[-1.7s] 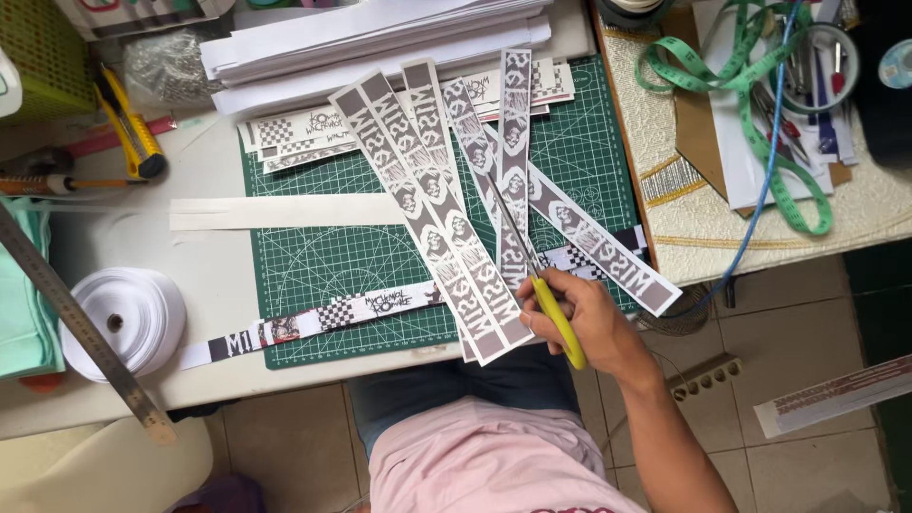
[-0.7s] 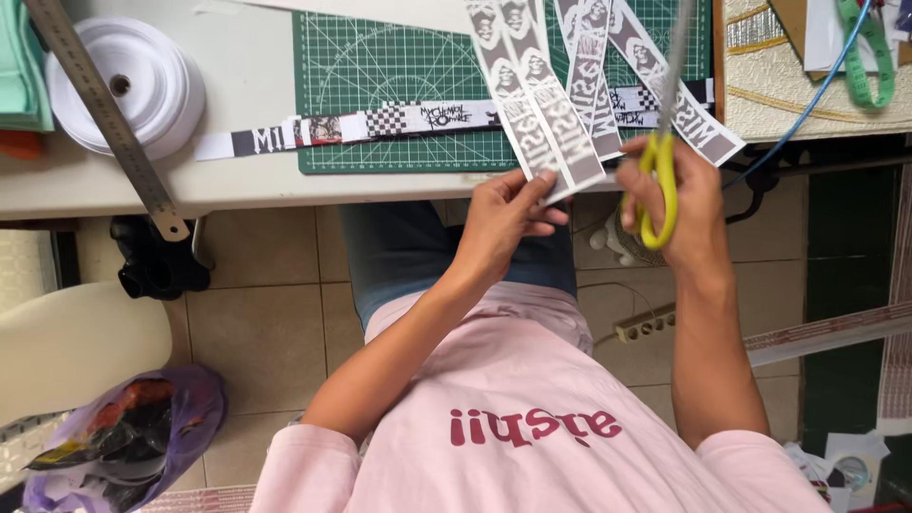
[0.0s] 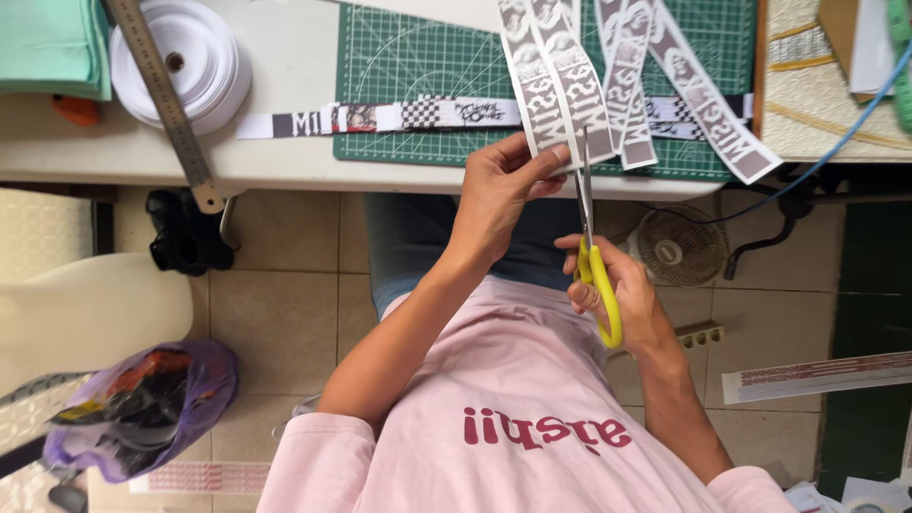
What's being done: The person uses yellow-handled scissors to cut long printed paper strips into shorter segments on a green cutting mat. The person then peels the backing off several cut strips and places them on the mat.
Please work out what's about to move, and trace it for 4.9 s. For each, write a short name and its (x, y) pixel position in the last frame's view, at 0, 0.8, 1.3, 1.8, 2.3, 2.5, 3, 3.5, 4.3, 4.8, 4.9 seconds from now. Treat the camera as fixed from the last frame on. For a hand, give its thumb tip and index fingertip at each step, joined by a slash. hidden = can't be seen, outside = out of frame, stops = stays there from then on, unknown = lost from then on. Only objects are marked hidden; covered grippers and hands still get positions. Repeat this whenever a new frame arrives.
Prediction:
yellow-handled scissors: (590, 245) (582, 254) (584, 255) (585, 252) (585, 250) (586, 251) (589, 255) (594, 260) (592, 275) stops
double-column printed paper strip: (553, 64) (545, 90) (543, 84) (545, 77) (541, 74) (543, 79) (548, 85) (548, 101) (554, 123) (563, 139) (562, 139)
left hand: (561, 150)/(568, 142) (557, 184)/(561, 174) (558, 186)/(560, 175) (563, 199)/(565, 183) (566, 208)/(566, 193) (571, 214)/(571, 200) (577, 232)/(578, 215) (571, 241)/(575, 228) (555, 167)/(562, 170) (563, 185)/(568, 189) (563, 185)/(567, 192)
right hand: (571, 288)/(563, 246) (551, 296)/(557, 255) (557, 289)/(557, 264) (561, 286)/(559, 264) (560, 286)/(560, 267) (562, 282)/(561, 264) (564, 283)/(560, 265) (567, 290)/(568, 278) (566, 310)/(567, 298) stops

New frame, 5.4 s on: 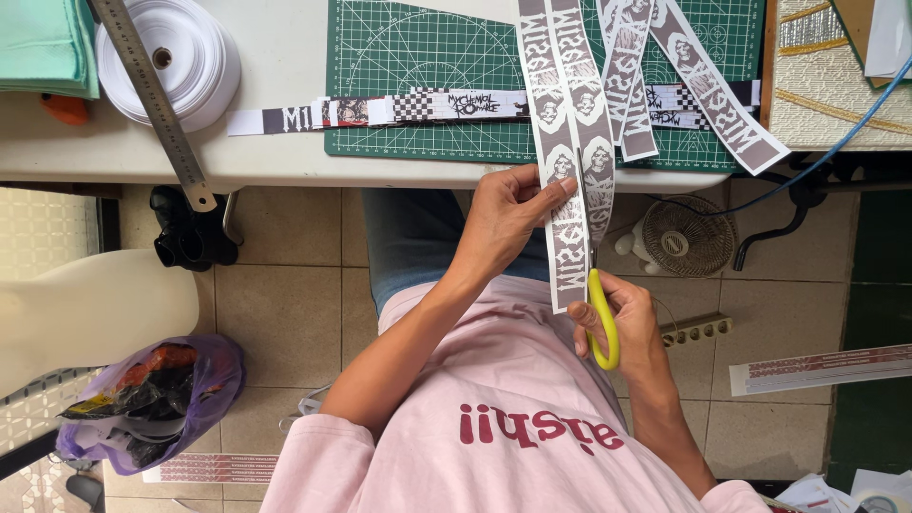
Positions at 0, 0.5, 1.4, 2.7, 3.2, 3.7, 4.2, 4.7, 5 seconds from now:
yellow-handled scissors: (593, 271) (598, 266) (600, 275) (602, 270) (605, 269) (600, 272) (604, 264) stops
double-column printed paper strip: (570, 138) (578, 147) (582, 175) (586, 196) (593, 192) (587, 183) (591, 204) (590, 206) (596, 215)
left hand: (571, 186)/(573, 193) (574, 194)/(578, 200) (572, 161)/(577, 160) (584, 188)/(589, 182) (579, 166)/(579, 178) (572, 139)/(576, 150) (581, 166)/(583, 175) (583, 174)/(586, 180) (590, 180)/(594, 186)
right hand: (569, 305)/(567, 295) (573, 298)/(566, 286) (573, 319)/(574, 292) (572, 308)/(574, 287) (578, 310)/(580, 290) (569, 312)/(573, 293) (580, 310)/(578, 288) (578, 306)/(577, 282) (583, 303)/(580, 279)

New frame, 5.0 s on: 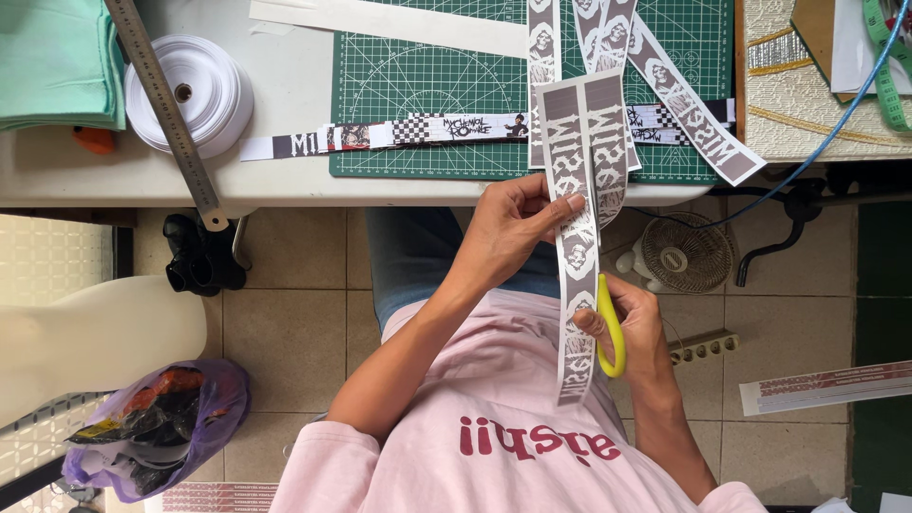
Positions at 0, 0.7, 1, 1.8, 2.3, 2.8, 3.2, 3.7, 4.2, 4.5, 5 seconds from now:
yellow-handled scissors: (601, 276) (603, 268) (602, 250) (529, 32) (480, 5) (468, 7) outside (463, 37) (454, 9) stops
double-column printed paper strip: (586, 232) (586, 249) (590, 240) outside outside outside outside outside outside outside outside
bunch of short printed paper strips: (638, 77) (638, 77) (638, 77) (638, 77) (638, 77) (638, 77) (638, 77) (638, 77) (638, 77) (638, 77) (602, 89)
left hand: (579, 199)/(583, 205) (579, 219)/(585, 220) (579, 210)/(586, 209) (497, 7)/(514, 16) outside/(473, 6) (440, 6)/(458, 12) (316, 6)/(328, 16) outside outside outside outside
right hand: (576, 316)/(574, 294) (578, 310)/(578, 287) (576, 291)/(575, 272) (503, 60)/(505, 79) (465, 38)/(478, 62) (453, 40)/(475, 64) (516, 46)/outside (478, 51)/(478, 42) (582, 12)/(574, 25) outside (584, 66)/(626, 14)

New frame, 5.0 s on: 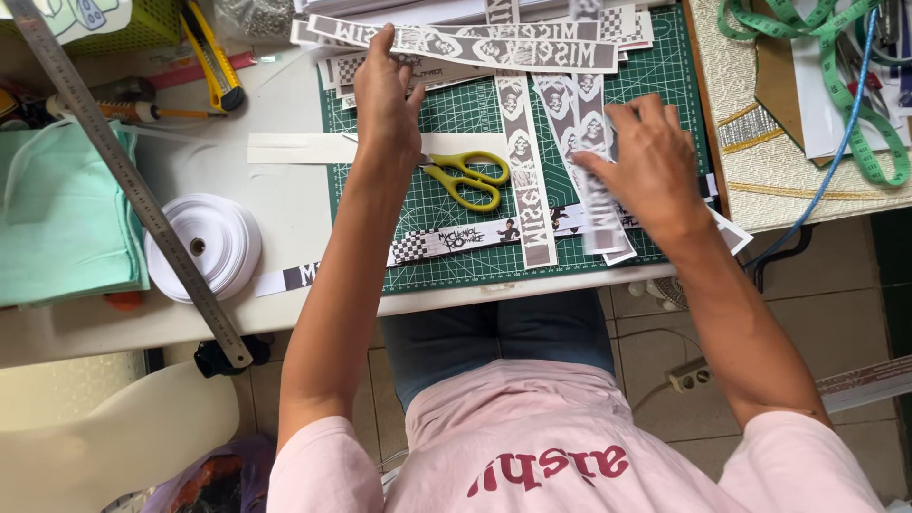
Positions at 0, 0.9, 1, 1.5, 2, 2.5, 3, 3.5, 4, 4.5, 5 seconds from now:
double-column printed paper strip: (459, 43) (463, 65) stops
bunch of short printed paper strips: (593, 143) (611, 154) (608, 154) (604, 166) (604, 174) (602, 180) (599, 180) (622, 179) (628, 180) (662, 167) (865, 140)
long single printed paper strip: (516, 121) (516, 121) (519, 129) (545, 133) (535, 135) (538, 135) (538, 136) (536, 134) (535, 132) (536, 127) (537, 122)
left hand: (387, 41)/(387, 43) (530, 265)/(549, 213) (538, 259)/(553, 206) (582, 259)/(594, 204) (557, 243)/(563, 195) (558, 239)/(567, 200) stops
right hand: (572, 167)/(611, 112) (616, 186)/(643, 126) (617, 173)/(639, 121) (598, 188)/(618, 118) (621, 180)/(631, 135) (629, 261)/(671, 243) (619, 270)/(644, 223) (673, 254)/(676, 254) (666, 248)/(659, 234) (739, 244)/(747, 231) outside

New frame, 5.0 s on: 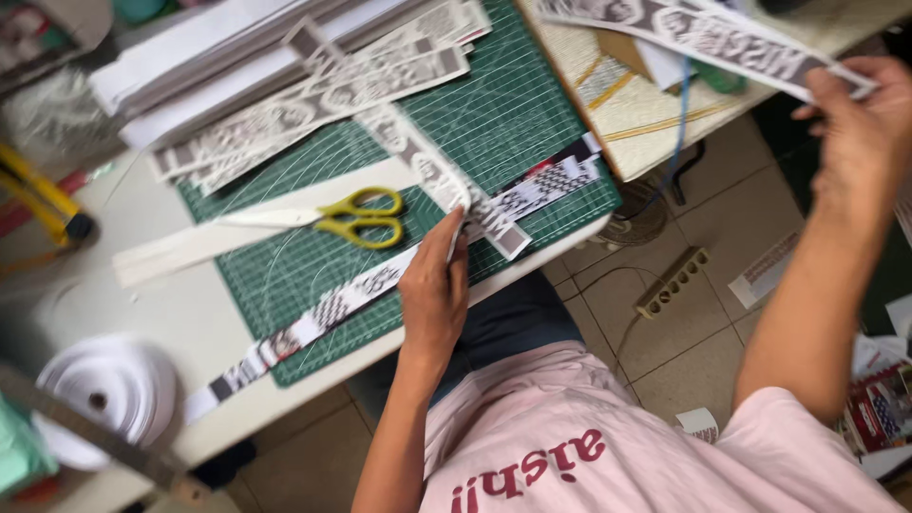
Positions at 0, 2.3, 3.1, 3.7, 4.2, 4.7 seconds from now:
bunch of short printed paper strips: (705, 36) (673, 208) (431, 186) (417, 175) (619, 80) (583, 169)
long single printed paper strip: (399, 140) (394, 154) (382, 137) (389, 136) (395, 148) (377, 130)
left hand: (459, 244)/(456, 207) (410, 245)/(418, 210) (425, 251)/(423, 210) (431, 255)/(431, 213) (508, 273)/(471, 222) (610, 191)/(628, 189)
right hand: (812, 74)/(842, 63) (774, 151)/(754, 163) (539, 206)/(536, 196) (511, 238)/(508, 227) (733, 125)/(733, 124) (685, 231)/(680, 212)

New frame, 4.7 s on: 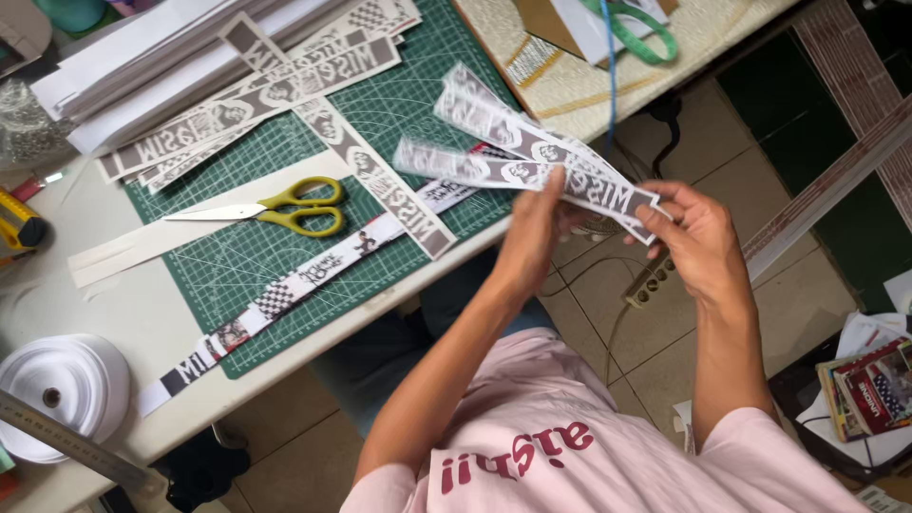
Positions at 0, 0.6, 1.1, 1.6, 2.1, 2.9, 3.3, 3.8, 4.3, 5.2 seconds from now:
bunch of short printed paper strips: (534, 160) (596, 168) (582, 167) (563, 241) (562, 226) (604, 184) (587, 182) (589, 184) (588, 191) (517, 187)
left hand: (556, 176)/(579, 174) (593, 165)/(593, 148) (584, 168)/(591, 159) (502, 162)/(530, 199) (492, 156)/(536, 184) (579, 164)/(582, 171) (582, 171)/(574, 170) (585, 172)/(573, 170) (583, 172)/(570, 170) (525, 162)/(517, 152)
right hand: (641, 209)/(637, 192) (687, 250)/(688, 239) (684, 250)/(688, 230) (664, 288)/(655, 291) (667, 292)/(665, 285) (715, 238)/(702, 233) (694, 224)/(674, 227) (700, 224)/(681, 227) (722, 228)/(680, 228) (638, 227)/(629, 219)

